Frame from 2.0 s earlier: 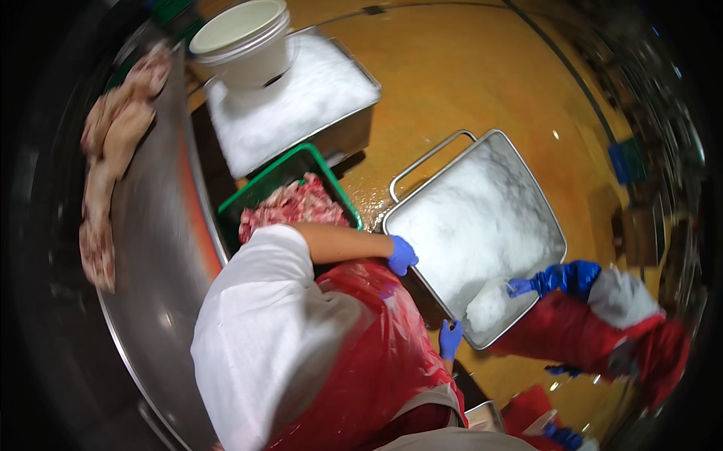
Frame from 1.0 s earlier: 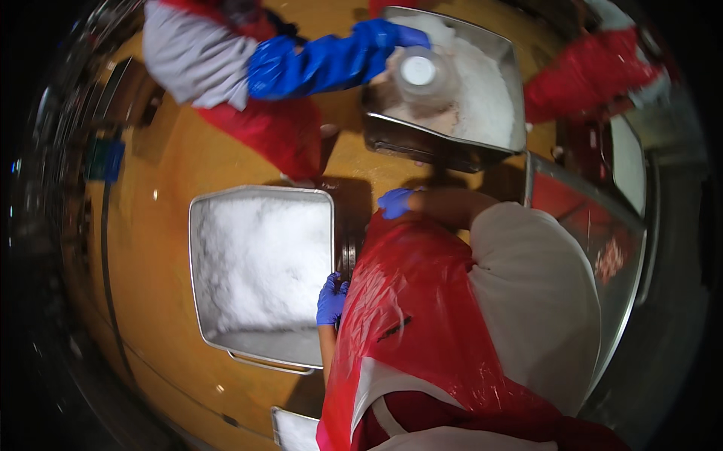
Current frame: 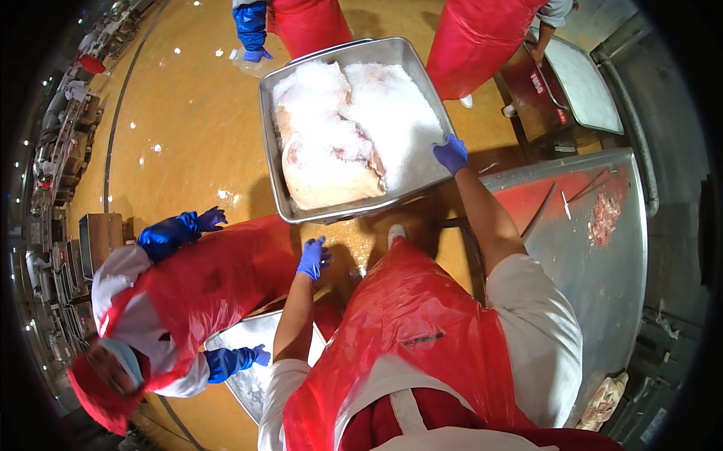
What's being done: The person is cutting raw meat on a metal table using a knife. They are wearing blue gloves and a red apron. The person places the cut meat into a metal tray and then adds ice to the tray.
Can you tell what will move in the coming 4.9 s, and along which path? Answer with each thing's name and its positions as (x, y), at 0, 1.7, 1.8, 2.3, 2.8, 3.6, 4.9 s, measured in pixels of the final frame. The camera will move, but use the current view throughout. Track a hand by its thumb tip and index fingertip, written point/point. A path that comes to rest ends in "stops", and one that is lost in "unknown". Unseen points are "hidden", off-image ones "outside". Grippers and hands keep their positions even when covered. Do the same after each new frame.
steel wheeled bin of iced meat: (356, 130) (344, 120) (339, 122) (338, 125) (346, 125) (328, 112) (316, 102)
left hand: (324, 237)/(318, 239) (273, 208)/(266, 214) (267, 203)/(260, 209) (259, 171)/(247, 180) (302, 215)/(295, 212) (301, 214)/(292, 217) (295, 182)/(285, 182)
right hand: (431, 146)/(447, 138) (423, 221)/(436, 217) (414, 230)/(425, 225) (380, 242)/(390, 256) (393, 179)/(403, 180) (421, 180)/(428, 182) (427, 194)/(427, 193)

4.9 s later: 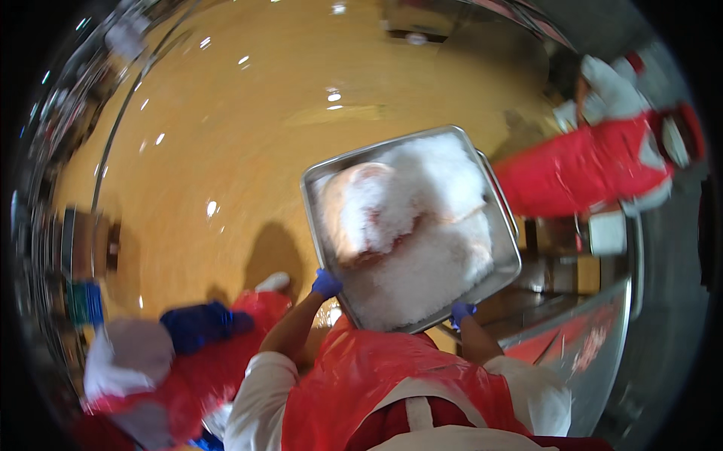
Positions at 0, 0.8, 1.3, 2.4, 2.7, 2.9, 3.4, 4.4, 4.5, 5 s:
steel wheeled bin of iced meat: (411, 228) (415, 233) (419, 236) (422, 226) (419, 226) (418, 231) (415, 236) (410, 244) (410, 242) (416, 237)
left hand: (341, 281)/(325, 272) (334, 275)/(322, 268) (328, 277)/(325, 278) (336, 273)/(322, 263) (335, 268)/(315, 253) (337, 267)/(319, 258) (333, 284)/(321, 270) (296, 296)/(295, 287) (304, 288)/(303, 278) (340, 275)/(325, 259)
right hand: (456, 320)/(456, 317) (447, 321)/(446, 320) (440, 317)/(442, 315) (454, 313)/(452, 318) (449, 311)/(448, 315) (447, 311)/(444, 313) (450, 305)/(452, 306) (360, 326)/(376, 316) (371, 328)/(388, 319) (382, 334)/(403, 327)

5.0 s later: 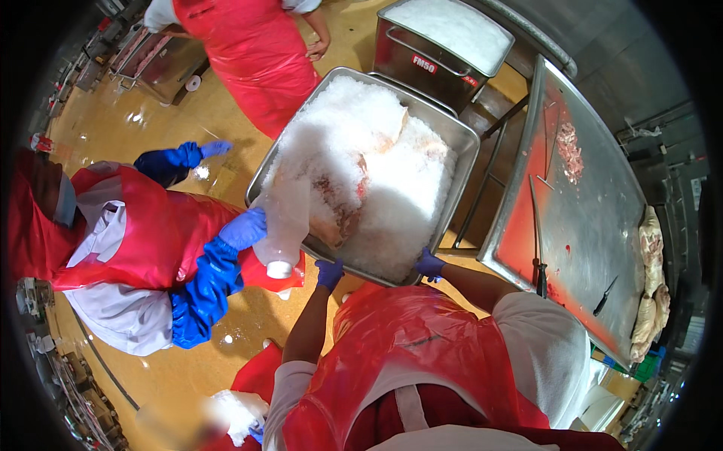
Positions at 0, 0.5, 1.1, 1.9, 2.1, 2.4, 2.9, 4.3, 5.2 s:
steel wheeled bin of iced meat: (364, 177) (354, 174) (358, 158) (353, 137) (343, 135) (350, 140) (337, 160) stops
left hand: (343, 258)/(322, 261) (342, 255)/(332, 259) (351, 237)/(351, 244) (341, 213)/(342, 219) (344, 212)/(330, 218) (318, 279)/(316, 287) (342, 357)/(340, 359) (366, 385)/(356, 384) (297, 412)/(299, 413)
right hand: (414, 266)/(423, 248) (416, 259)/(422, 247) (432, 242)/(435, 230) (425, 227)/(424, 227) (433, 229)/(428, 221) (429, 212)/(425, 202) (378, 213)/(384, 212) (366, 282)/(370, 277) (240, 336)/(245, 333)

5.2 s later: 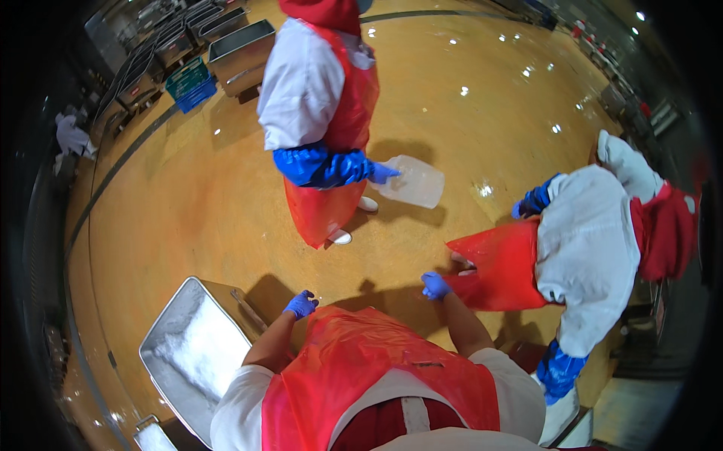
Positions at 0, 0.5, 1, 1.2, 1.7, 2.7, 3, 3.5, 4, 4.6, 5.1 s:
left hand: (319, 300)/(315, 295) (295, 282)/(292, 281) (240, 240)/(239, 240) (227, 219)/(228, 221) (199, 227)/(198, 231) (179, 199)/(181, 203) (164, 174)/(165, 177) (156, 145)/(157, 147) (158, 112)/(160, 114) (151, 110)/(152, 113) (144, 95)/(145, 97)
right hand: (421, 276)/(421, 281) (386, 273)/(391, 280) (345, 246)/(352, 249) (324, 226)/(330, 229) (258, 151)/(262, 152) (185, 145)/(188, 146) (183, 128)/(187, 128) (197, 112)/(201, 114) (188, 102)/(189, 106) (177, 78)/(178, 79) (176, 76)/(177, 77)

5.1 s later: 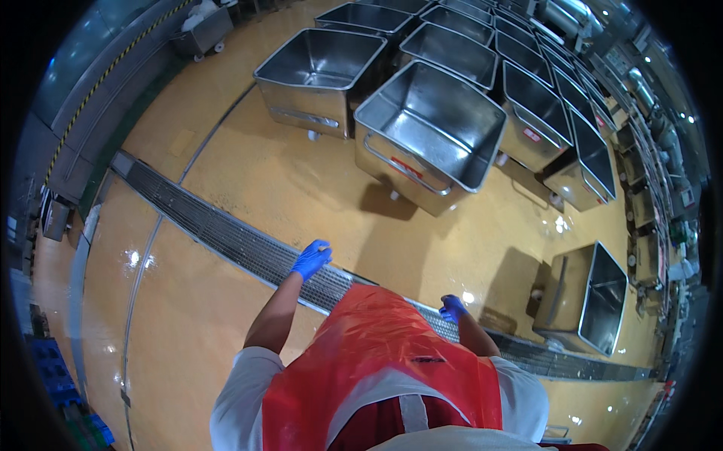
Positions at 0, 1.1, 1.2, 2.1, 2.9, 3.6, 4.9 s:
empty steel wheeled bin: (317, 79) (308, 68) (306, 80) (275, 171) (244, 308) (251, 390) outside
left hand: (326, 256)/(324, 253) (340, 299)/(339, 307) (358, 313)/(358, 323) (447, 339)/(448, 338) (375, 342)/(374, 345) (378, 356)/(384, 355) outside
right hand: (437, 297)/(434, 300) (334, 105)/(339, 101) (338, 111)/(341, 106) (301, 211)/(297, 204) (261, 227)/(254, 214) (276, 328)/(274, 323) (229, 448)/outside

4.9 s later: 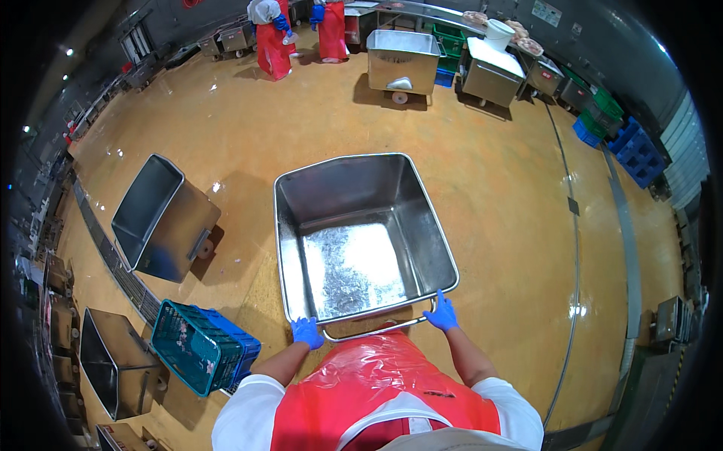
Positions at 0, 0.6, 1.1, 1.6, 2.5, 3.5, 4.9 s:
steel wheeled bin of ice: (402, 60) (402, 60) (402, 60) (402, 60) (402, 60) (398, 61) (344, 61)
empty steel wheeled bin: (364, 239) (341, 190) (335, 150) (324, 131) (329, 110) stops
left hand: (323, 337)/(313, 318) (324, 255)/(308, 241) (400, 161)/(392, 158) (405, 126)/(393, 124) (436, 84)/(432, 88) (432, 65)/(437, 70) (368, 61)/(365, 64)
right hand: (423, 314)/(442, 290) (401, 231)/(415, 227) (435, 164)/(437, 169) (449, 120)/(447, 124) (469, 87)/(469, 91) (443, 49)/(436, 44) (381, 40)/(378, 41)

